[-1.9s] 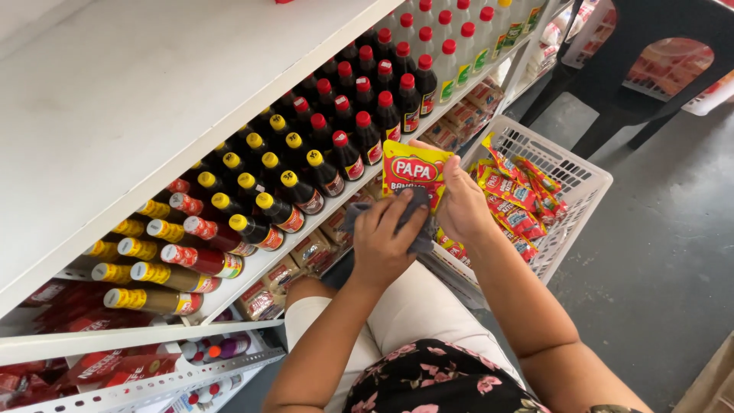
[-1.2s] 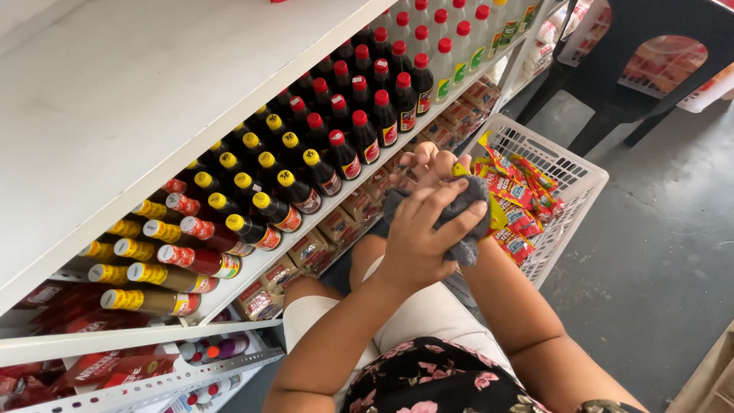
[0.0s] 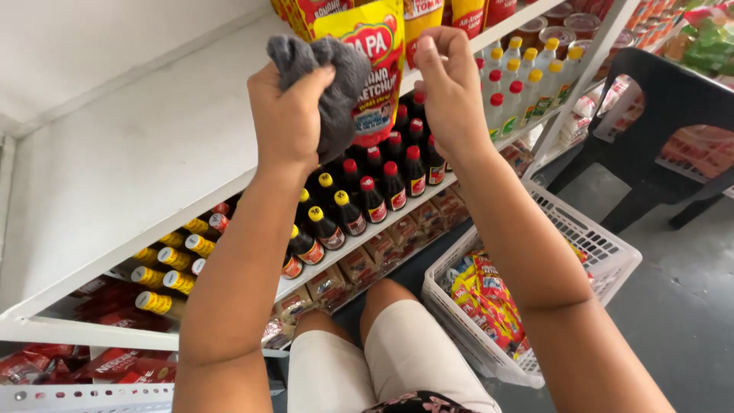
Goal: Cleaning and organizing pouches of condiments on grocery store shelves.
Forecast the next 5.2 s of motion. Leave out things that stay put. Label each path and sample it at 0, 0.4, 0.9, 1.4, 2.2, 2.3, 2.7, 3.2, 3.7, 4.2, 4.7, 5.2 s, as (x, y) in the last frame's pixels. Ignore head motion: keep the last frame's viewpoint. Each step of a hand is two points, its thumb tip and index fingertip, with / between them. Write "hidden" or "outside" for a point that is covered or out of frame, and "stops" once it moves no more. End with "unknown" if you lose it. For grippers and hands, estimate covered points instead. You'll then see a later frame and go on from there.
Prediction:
gray cleaning cloth: (327, 86) (317, 30) (331, 65) (339, 67) (475, 242) (491, 266) (482, 302) (468, 276) (431, 261) (430, 266) (430, 252) (410, 249)
Papa banana ketchup pouch: (369, 71) (341, 5) (342, 7) (340, 9) (352, 69) stops
Papa banana ketchup pouch: hidden hidden hidden hidden hidden hidden hidden hidden (468, 264) (469, 255) (477, 228) (442, 238)
left hand: (328, 69)/(334, 66) (308, 7)/outside (330, 47)/(332, 45) (339, 52)/(332, 46) (481, 243)/(484, 225) (490, 270)/(498, 250) (478, 309)/(488, 291) (473, 283)/(473, 267) (436, 244)/(442, 251) (433, 247)/(439, 252) (426, 233)/(437, 236) (408, 242)/(411, 226)
right hand: (427, 43)/(420, 42) (360, 39)/(360, 16) (363, 51)/(365, 27) (363, 58)/(352, 42) (501, 252)/(494, 251) (506, 279)/(506, 273) (500, 296)/(492, 269) (506, 277)/(498, 259) (478, 265)/(482, 259) (447, 266)/(459, 251) (498, 245)/(489, 230) (493, 258)/(453, 235)

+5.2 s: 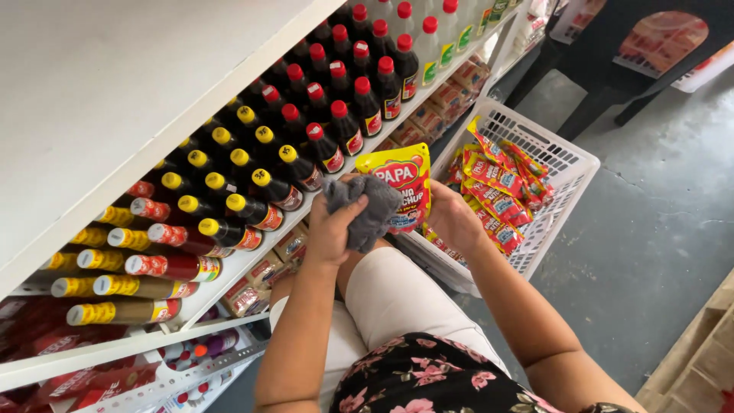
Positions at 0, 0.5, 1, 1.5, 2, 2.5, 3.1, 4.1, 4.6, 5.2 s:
gray cleaning cloth: (367, 208) (336, 249) (281, 231) (353, 213) (338, 195) (328, 230) (447, 230) (261, 193) (247, 196) (254, 170)
Papa banana ketchup pouch: (400, 188) (375, 215) (343, 225) (343, 182) (376, 193) (413, 188) (454, 195) (341, 198) (334, 173) (326, 148)
left hand: (363, 200)/(364, 181) (339, 249)/(338, 225) (291, 230)/(274, 203) (365, 228)/(373, 196) (352, 217)/(348, 182) (339, 233)/(340, 207) (450, 244)/(470, 222) (309, 184)/(286, 164) (282, 182)/(259, 154) (306, 164)/(273, 144)
right hand: (457, 202)/(412, 182) (394, 189)/(373, 193) (356, 185)/(331, 198) (413, 152)/(334, 172) (396, 146)/(352, 158) (458, 137)/(425, 165) (437, 154)/(417, 187) (364, 167)/(347, 173) (342, 135)/(333, 140) (332, 110)/(325, 112)

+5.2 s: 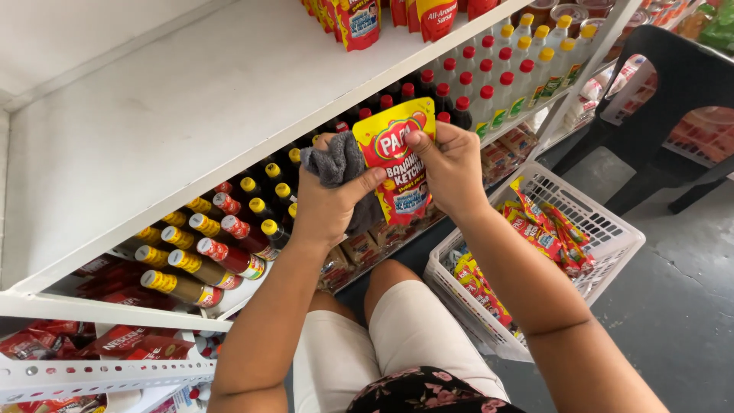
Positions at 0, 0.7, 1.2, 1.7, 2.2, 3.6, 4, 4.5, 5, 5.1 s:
gray cleaning cloth: (342, 170) outside (317, 6) (321, 26) (296, 20) (468, 246) (470, 217) (512, 223) (466, 203) (476, 203)
Papa banana ketchup pouch: (400, 162) outside outside outside (408, 42) stops
Papa banana ketchup pouch: hidden hidden hidden hidden hidden (478, 283) (500, 249) (514, 212) (521, 229) (514, 228)
left hand: (383, 171)/(360, 153) outside outside (350, 36)/(323, 9) (333, 24)/(301, 6) (486, 241)/(470, 236) (481, 224)/(467, 205) (506, 238)/(531, 221) (461, 211)/(472, 185) (476, 210)/(482, 183)
right hand: (410, 134)/(402, 136) outside (381, 11)/(377, 2) (379, 10)/(370, 12) (390, 14)/(378, 13) (468, 285)/(470, 277) (522, 242)/(511, 232) (549, 235)/(510, 218) (563, 199)/(511, 185) (556, 200)/(516, 184)

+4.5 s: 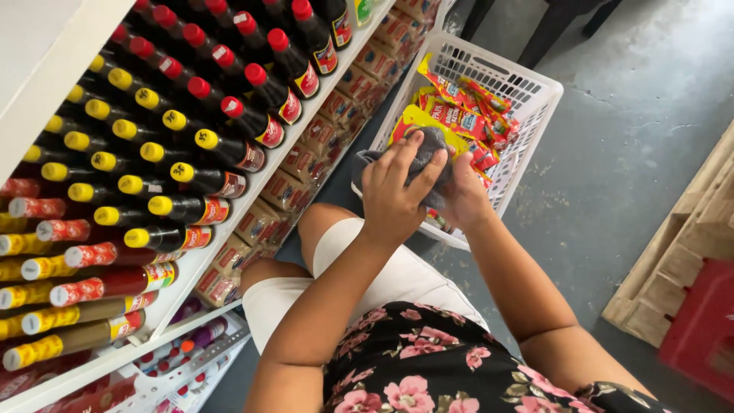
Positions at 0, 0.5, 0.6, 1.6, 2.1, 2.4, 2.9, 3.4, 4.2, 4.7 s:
gray cleaning cloth: (422, 161) (351, 165) (363, 161) (313, 133) (275, 148) (5, 23) outside outside (304, 116) (414, 181)
Papa banana ketchup pouch: (427, 135) (429, 174) (419, 180) (392, 164) (368, 141) outside outside outside outside outside
left hand: (421, 179)/(442, 153) (349, 175)/(349, 140) (367, 169)/(361, 131) (371, 137)/(337, 128) (341, 157)/(299, 134) outside outside outside (359, 113)/(313, 92) (429, 185)/(413, 170)
right hand: (470, 155)/(424, 143) (470, 123)/(402, 119) (460, 130)/(405, 121) (396, 145)/(385, 138) (373, 111)/(367, 117) outside outside outside (413, 70)/(395, 64) (457, 172)/(474, 154)

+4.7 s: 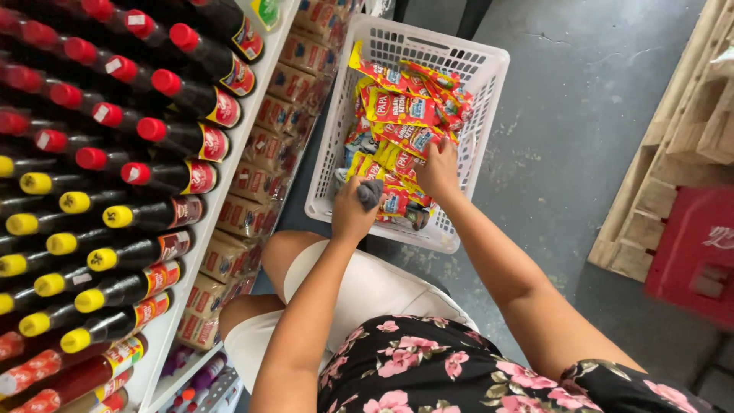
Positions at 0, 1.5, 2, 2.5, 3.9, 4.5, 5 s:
gray cleaning cloth: (369, 193) (300, 157) (313, 229) (243, 281) (100, 347) (45, 388) outside
Papa banana ketchup pouch: (401, 109) (348, 179) (314, 139) (285, 220) (209, 263) (160, 278) outside
left hand: (386, 194)/(365, 181) (325, 166)/(283, 129) (354, 236)/(301, 198) (262, 265)/(249, 240) (84, 315)/(110, 301) (46, 359)/(58, 340) outside
right hand: (415, 166)/(428, 143) (368, 176)/(334, 148) (392, 162)/(318, 124) (280, 169)/(257, 188) (191, 261)/(204, 258) (124, 284)/(135, 274) outside/(14, 226)

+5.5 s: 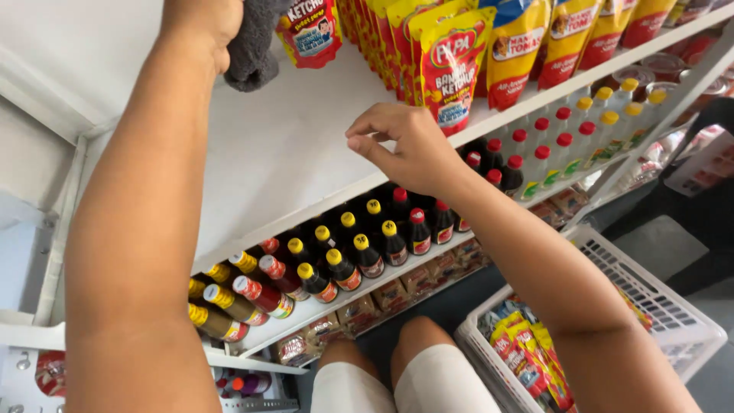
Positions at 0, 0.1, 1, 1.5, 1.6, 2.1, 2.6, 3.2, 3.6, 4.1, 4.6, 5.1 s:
gray cleaning cloth: (274, 58) (262, 36) (284, 30) (286, 30) (285, 30) (274, 26) (399, 179) (525, 334) (519, 341) (514, 314) (545, 290) (506, 311)
Papa banana ketchup pouch: (326, 45) (310, 17) (312, 22) (314, 25) (314, 25) (317, 20) hidden hidden hidden hidden hidden hidden
Papa banana ketchup pouch: (597, 324) (597, 324) (597, 324) (597, 324) (597, 324) (597, 324) (597, 324) (597, 324) (587, 301) (599, 314) (560, 327) (552, 299)
right hand: (352, 140)/(354, 134) (336, 139)/(336, 127) (324, 166)/(326, 133) (326, 165)/(328, 132) (328, 164)/(329, 132) (333, 155)/(339, 127) (480, 257)/(482, 245) (565, 343)/(579, 328) (554, 325)/(572, 293) (602, 323)/(589, 309) (572, 314)/(538, 290) (596, 311)/(530, 265)

